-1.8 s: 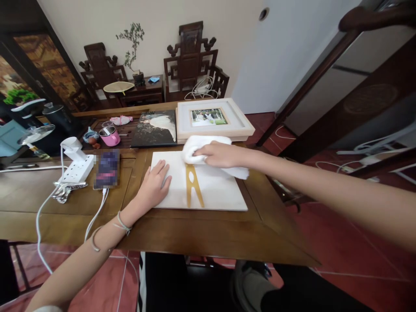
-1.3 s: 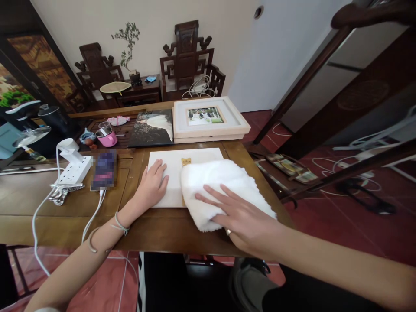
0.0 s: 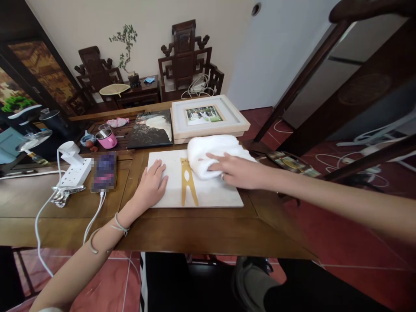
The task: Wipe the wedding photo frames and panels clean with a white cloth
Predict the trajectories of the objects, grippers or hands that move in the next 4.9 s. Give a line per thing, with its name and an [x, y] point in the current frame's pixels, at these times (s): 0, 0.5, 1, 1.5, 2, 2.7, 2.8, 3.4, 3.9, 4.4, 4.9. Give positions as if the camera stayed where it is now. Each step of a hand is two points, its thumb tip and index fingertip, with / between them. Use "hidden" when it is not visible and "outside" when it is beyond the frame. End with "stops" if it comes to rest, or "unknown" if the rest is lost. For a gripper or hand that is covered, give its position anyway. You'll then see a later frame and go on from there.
white fluffy cloth: [218, 156] [224, 165] [225, 169] [235, 178] [224, 172] [209, 190] [204, 176] [208, 194] [198, 163] [201, 194] [199, 179]
right hand: [227, 174]/[206, 174] [230, 188]/[208, 187] [234, 191]/[212, 190] [232, 206]/[210, 200] [220, 187]/[201, 183] [209, 221]/[186, 215] [207, 200]/[183, 196] [208, 230]/[181, 216] [201, 187]/[179, 182] [202, 231]/[179, 219] [198, 211]/[178, 203]

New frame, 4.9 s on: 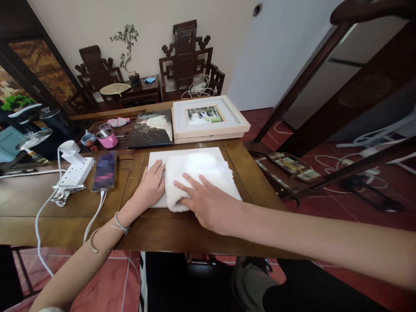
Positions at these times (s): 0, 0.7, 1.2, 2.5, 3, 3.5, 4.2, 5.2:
white fluffy cloth: [200, 179] [196, 159] [202, 198] [179, 155] [192, 153] [225, 161] [220, 148] [218, 147]
left hand: [163, 177]/[167, 167] [165, 176]/[168, 167] [162, 178]/[167, 167] [168, 175]/[174, 172] [166, 176]/[172, 170] stops
right hand: [199, 211]/[178, 203] [199, 182]/[179, 177] [199, 235]/[176, 221] [173, 160]/[166, 168] [180, 159]/[176, 164] [225, 181]/[207, 179] [233, 166]/[211, 165] [228, 163]/[209, 165]

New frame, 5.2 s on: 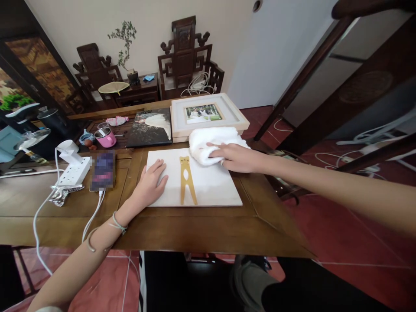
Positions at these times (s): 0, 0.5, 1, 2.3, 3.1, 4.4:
white fluffy cloth: [216, 146] [239, 197] [219, 156] [222, 153] [222, 170] [225, 179]
right hand: [227, 162]/[207, 163] [251, 224]/[225, 227] [230, 176]/[207, 175] [231, 174]/[208, 170] [231, 192]/[205, 188] [227, 204]/[201, 199]

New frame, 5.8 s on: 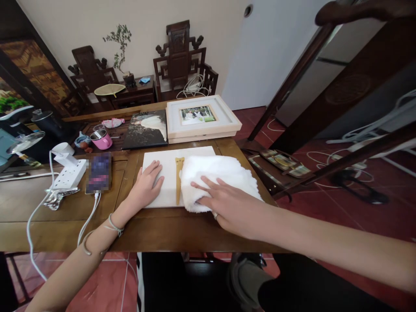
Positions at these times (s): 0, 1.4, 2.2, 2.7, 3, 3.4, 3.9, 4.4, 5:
white fluffy cloth: [218, 183] [214, 172] [220, 185] [219, 182] [225, 202] [219, 190] [213, 164] [219, 184] [215, 170]
right hand: [220, 209]/[197, 203] [216, 196]/[192, 191] [223, 212]/[197, 206] [221, 208]/[197, 205] [227, 240]/[205, 235] [225, 213]/[205, 216] [216, 186]/[194, 182] [221, 209]/[197, 206] [217, 195]/[195, 190]

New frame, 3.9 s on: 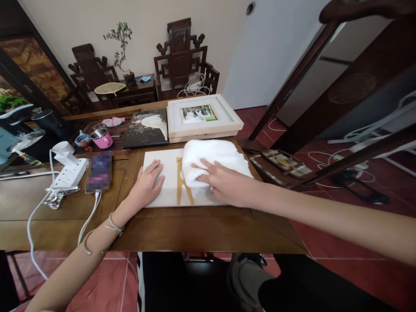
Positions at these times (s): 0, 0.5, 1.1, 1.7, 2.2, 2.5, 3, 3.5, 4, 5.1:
white fluffy cloth: [214, 163] [221, 183] [217, 169] [212, 158] [220, 182] [216, 174] [214, 164] [216, 172] [227, 178] [208, 180]
right hand: [217, 185]/[195, 181] [223, 208]/[198, 205] [219, 194]/[196, 189] [215, 179]/[195, 176] [219, 209]/[198, 204] [219, 198]/[195, 192] [216, 185]/[195, 183] [222, 194]/[199, 191] [228, 207]/[202, 199] [204, 214]/[180, 200]

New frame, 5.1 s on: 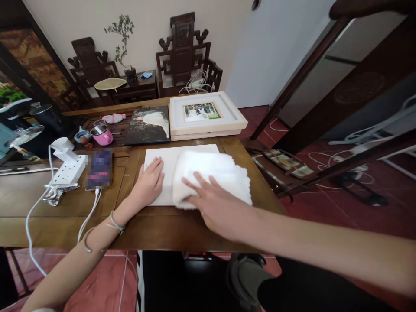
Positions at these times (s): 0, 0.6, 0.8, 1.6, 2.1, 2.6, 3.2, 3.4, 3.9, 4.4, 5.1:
white fluffy cloth: [211, 179] [198, 156] [195, 154] [195, 151] [203, 196] [197, 153] [196, 168] [192, 153] [193, 194] [178, 153] [225, 152]
right hand: [207, 214]/[182, 200] [194, 176]/[176, 170] [189, 178]/[174, 170] [192, 171]/[175, 165] [203, 236]/[178, 222] [194, 174]/[177, 167] [198, 193]/[175, 187] [186, 174]/[169, 167] [196, 227]/[177, 224] [169, 161]/[159, 165] [222, 163]/[204, 163]

